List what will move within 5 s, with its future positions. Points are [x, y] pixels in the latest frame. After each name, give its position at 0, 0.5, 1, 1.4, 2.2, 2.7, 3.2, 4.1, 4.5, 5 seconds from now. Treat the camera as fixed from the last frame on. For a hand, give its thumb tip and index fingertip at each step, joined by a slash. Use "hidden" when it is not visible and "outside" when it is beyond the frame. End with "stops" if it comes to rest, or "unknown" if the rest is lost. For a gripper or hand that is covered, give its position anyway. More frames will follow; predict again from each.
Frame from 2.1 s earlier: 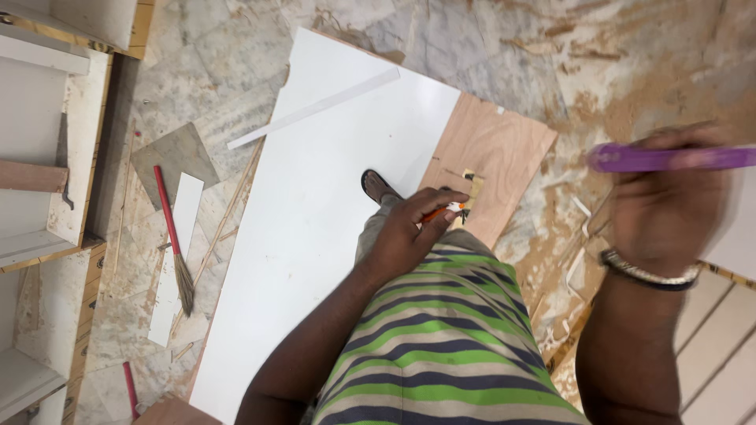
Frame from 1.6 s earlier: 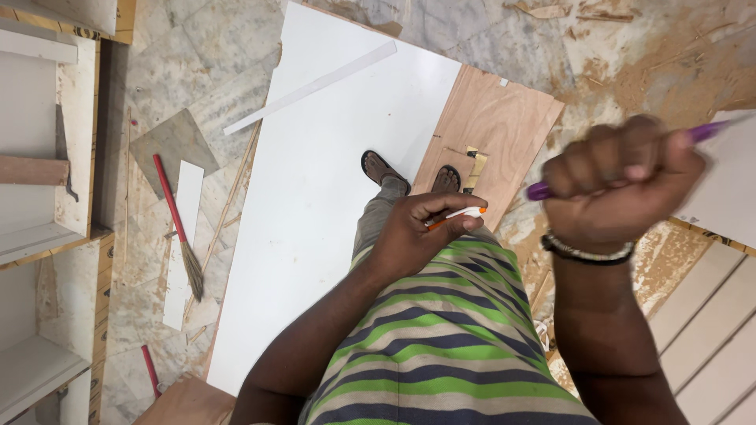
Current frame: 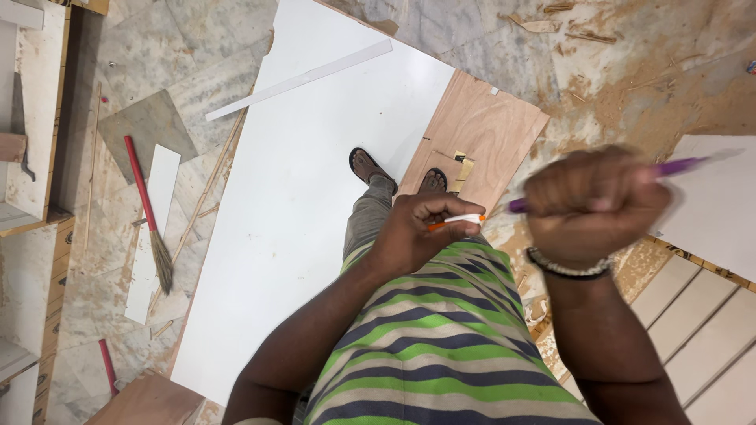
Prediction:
purple utility knife: [617, 184] [568, 189] [627, 176] [501, 204] [486, 222] [477, 231] [476, 221] [505, 223] [519, 213] [542, 218]
orange pen barrel: [449, 223] [447, 216] [432, 219] [430, 216] [433, 228] [440, 231] [446, 227] [443, 231] [461, 221] [476, 214]
white pen top with clip: [468, 218] [469, 211] [451, 213] [448, 203] [451, 221] [455, 225] [463, 218] [460, 224] [489, 212] [508, 203]
left hand: [477, 228]/[482, 212] [476, 224]/[477, 209] [460, 226]/[463, 208] [454, 215]/[459, 195] [457, 231]/[463, 208] [459, 235]/[467, 215] [471, 229]/[476, 210] [470, 237]/[472, 202] [444, 239]/[426, 229] [451, 224]/[436, 251]
right hand: [645, 172]/[599, 212] [637, 165]/[592, 207] [632, 162]/[588, 206] [502, 215]/[478, 200] [475, 238]/[462, 214] [470, 240]/[457, 223] [478, 233]/[466, 219] [478, 220]/[477, 215] [483, 213]/[481, 208] [502, 204]/[498, 189]

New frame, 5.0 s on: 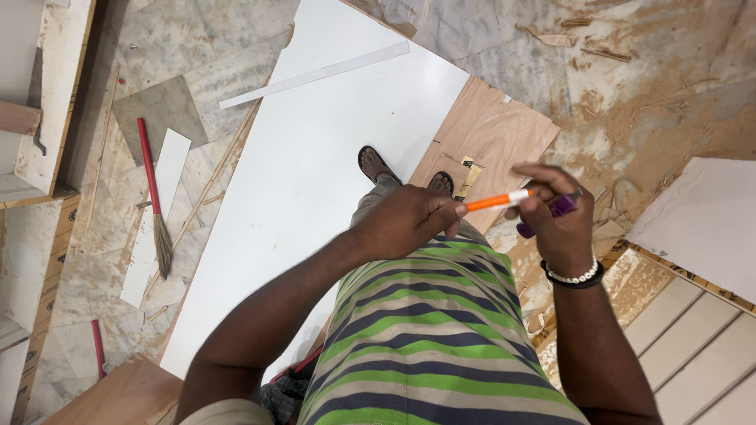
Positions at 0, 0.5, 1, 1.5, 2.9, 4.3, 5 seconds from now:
purple utility knife: [553, 211] [559, 195] [559, 198] [550, 194] [519, 173] [448, 227] [473, 213]
orange pen barrel: [487, 203] [489, 196] [489, 198] [477, 195] [450, 170] [429, 185] [394, 169]
white pen top with clip: [520, 195] [514, 189] [520, 192] [514, 185] hidden hidden [459, 202]
left hand: [462, 208]/[444, 237] [470, 199]/[455, 230] [467, 201]/[455, 234] [449, 199]/[443, 226] [439, 176]/[443, 160] [433, 145]/[432, 138] [392, 121]/[404, 118]
right hand: [514, 195]/[510, 181] [520, 186]/[516, 181] [516, 194]/[512, 189] [501, 197]/[501, 182] [483, 170]/[482, 165] [444, 211]/[434, 210] [472, 185]/[459, 198]

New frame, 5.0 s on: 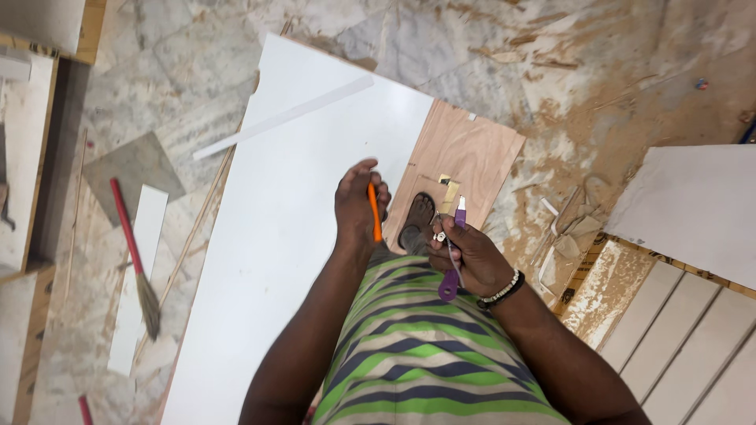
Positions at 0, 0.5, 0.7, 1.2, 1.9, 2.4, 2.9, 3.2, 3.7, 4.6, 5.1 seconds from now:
purple utility knife: [455, 246] [490, 215] [495, 212] [500, 208] [496, 203] [482, 183] [484, 183] [490, 192] [500, 184] [494, 195] [544, 201]
orange pen barrel: [374, 211] [426, 230] [430, 226] [435, 219] [411, 189] [408, 189] [406, 189] [404, 190] [414, 201] [404, 193] [442, 198]
white pen top with clip: [441, 236] [470, 199] [468, 197] hidden hidden hidden [446, 181] [453, 180] hidden hidden [514, 181]
thin pen refill: [454, 260] [472, 222] [472, 223] hidden hidden hidden hidden hidden hidden hidden [489, 183]
left hand: [366, 168]/[376, 162] [464, 241]/[458, 234] [471, 244]/[461, 230] [465, 225]/[461, 221] [440, 186]/[437, 192] unknown
right hand: [449, 219]/[440, 233] [489, 191]/[478, 195] [484, 193]/[479, 197] [487, 192]/[490, 193] [472, 183]/[477, 190] [449, 182]/[453, 184] [453, 178]/[455, 181] [461, 179]/[460, 184] [466, 184]/[467, 188] [462, 192]/[462, 194] [510, 187]/[501, 168]

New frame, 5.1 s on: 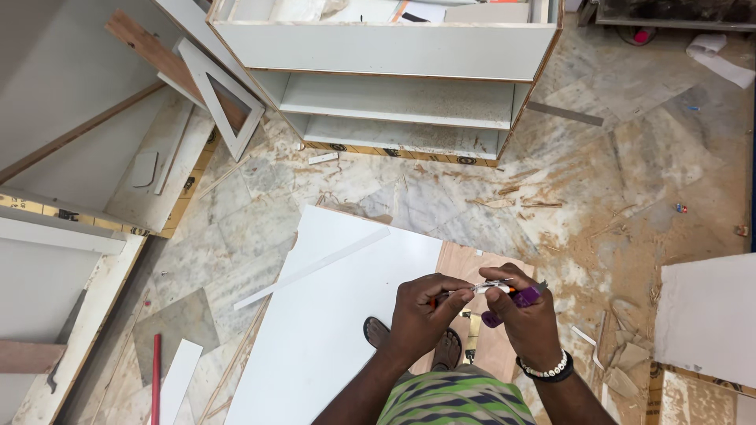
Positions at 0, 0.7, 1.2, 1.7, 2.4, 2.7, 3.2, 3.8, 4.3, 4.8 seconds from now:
purple utility knife: [517, 301] [529, 310] [564, 308] [549, 308] [523, 315] [521, 317] [520, 320] [527, 323] [513, 323] [508, 324]
orange pen barrel: [435, 302] [422, 305] [414, 307] [419, 315] [427, 320] [430, 325] [431, 326] [433, 329] [424, 342] [425, 350]
white pen top with clip: [490, 287] [496, 299] [528, 295] [514, 293] [491, 311] [485, 309] [484, 317] [488, 325] [479, 322] [475, 328]
thin pen refill: [470, 289] [478, 297] [472, 287] [476, 296] [468, 310] [458, 314] [456, 319] [462, 327] [457, 324] [451, 326]
left hand: [470, 294]/[469, 288] [467, 298]/[468, 296] [448, 293]/[447, 298] [455, 303]/[452, 304] [466, 314]/[464, 311] [469, 324]/[465, 306] [470, 328]/[466, 312] [473, 336]/[473, 330] [464, 332]/[467, 323] [459, 332]/[462, 330]
right hand: [487, 291]/[480, 279] [496, 303]/[489, 296] [536, 296]/[531, 286] [524, 295]/[515, 286] [485, 311]/[481, 305] [485, 311]/[481, 305] [479, 322]/[478, 314] [490, 328]/[486, 322] [486, 321]/[482, 322] [481, 329]/[475, 326]

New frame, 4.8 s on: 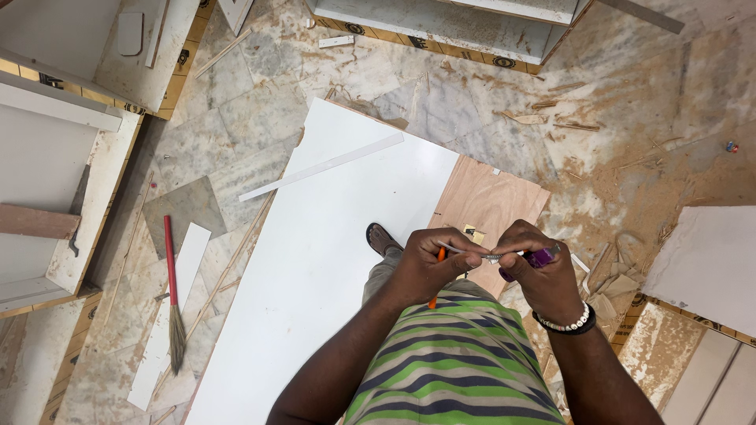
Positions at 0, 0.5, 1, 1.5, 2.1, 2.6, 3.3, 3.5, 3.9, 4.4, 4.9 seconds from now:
purple utility knife: [535, 260] [538, 261] [542, 257] [539, 258] [533, 251] [515, 275] [532, 261] [529, 267] [559, 265] [553, 266] [543, 267]
orange pen barrel: [437, 274] [444, 279] [446, 273] [448, 272] [444, 273] [451, 261] [450, 268] [443, 266] [428, 277] [416, 261] [416, 263]
white pen top with clip: [496, 259] [497, 261] [503, 250] [501, 248] [498, 241] [520, 262] [498, 264] [489, 257] [474, 238] [466, 239] [463, 243]
thin pen refill: [470, 253] [469, 252] [476, 243] [482, 244] [473, 235] [471, 243] [467, 257] [466, 261] [512, 240] [504, 242] [503, 240]
left hand: [478, 260]/[481, 258] [479, 257]/[477, 264] [481, 246]/[489, 243] [479, 242]/[482, 249] [473, 236]/[478, 237] [499, 279]/[495, 247] [503, 281]/[491, 259] [490, 268]/[484, 253] [465, 249]/[459, 243] [458, 250]/[453, 237] [458, 253]/[454, 239]
right hand: [504, 261]/[495, 256] [505, 265]/[497, 259] [511, 254]/[505, 248] [506, 250]/[500, 247] [504, 241]/[497, 241] [538, 250]/[522, 255] [516, 263]/[503, 260] [513, 259]/[500, 256] [546, 247]/[531, 243] [541, 249]/[530, 242] [533, 246]/[521, 243]

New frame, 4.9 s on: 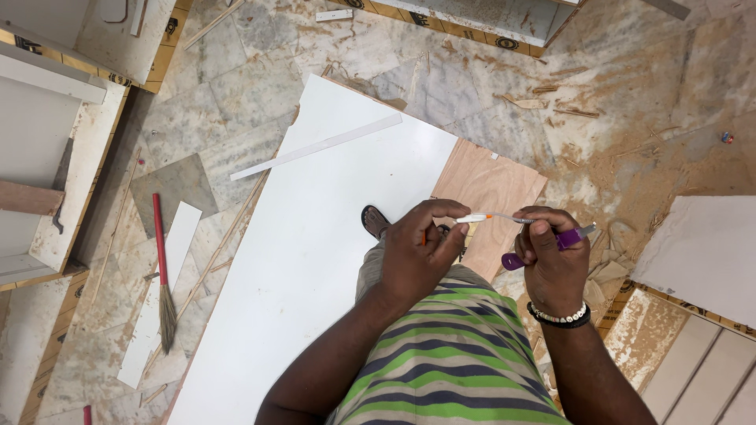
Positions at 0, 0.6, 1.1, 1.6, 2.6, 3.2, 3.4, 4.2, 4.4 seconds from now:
purple utility knife: [550, 246] [551, 242] [558, 239] [586, 250] [568, 263] [567, 257] [572, 252] [550, 259] [544, 259]
orange pen barrel: [422, 238] [419, 237] [414, 239] hidden hidden hidden hidden hidden [441, 262]
white pen top with clip: [471, 218] [469, 217] [443, 232] [457, 246] [467, 246] [475, 249] [483, 256] [490, 264] [485, 263]
thin pen refill: [510, 217] [501, 211] [500, 213] [501, 241] [498, 250] [501, 246] [507, 250] [533, 240] [528, 241]
left hand: [465, 229]/[462, 214] [462, 225]/[460, 210] [436, 232]/[453, 221] [453, 249]/[464, 241] [465, 255]/[475, 236] [470, 259]/[483, 239] [481, 262]/[489, 249] [488, 272]/[495, 265] [485, 267]/[491, 264]
right hand: [542, 224]/[528, 221] [546, 219]/[532, 219] [542, 219]/[532, 217] [534, 241]/[537, 237] [519, 247]/[528, 251] [522, 240]/[534, 249] [524, 237]/[533, 243] [504, 251]/[509, 250] [501, 250]/[506, 250]

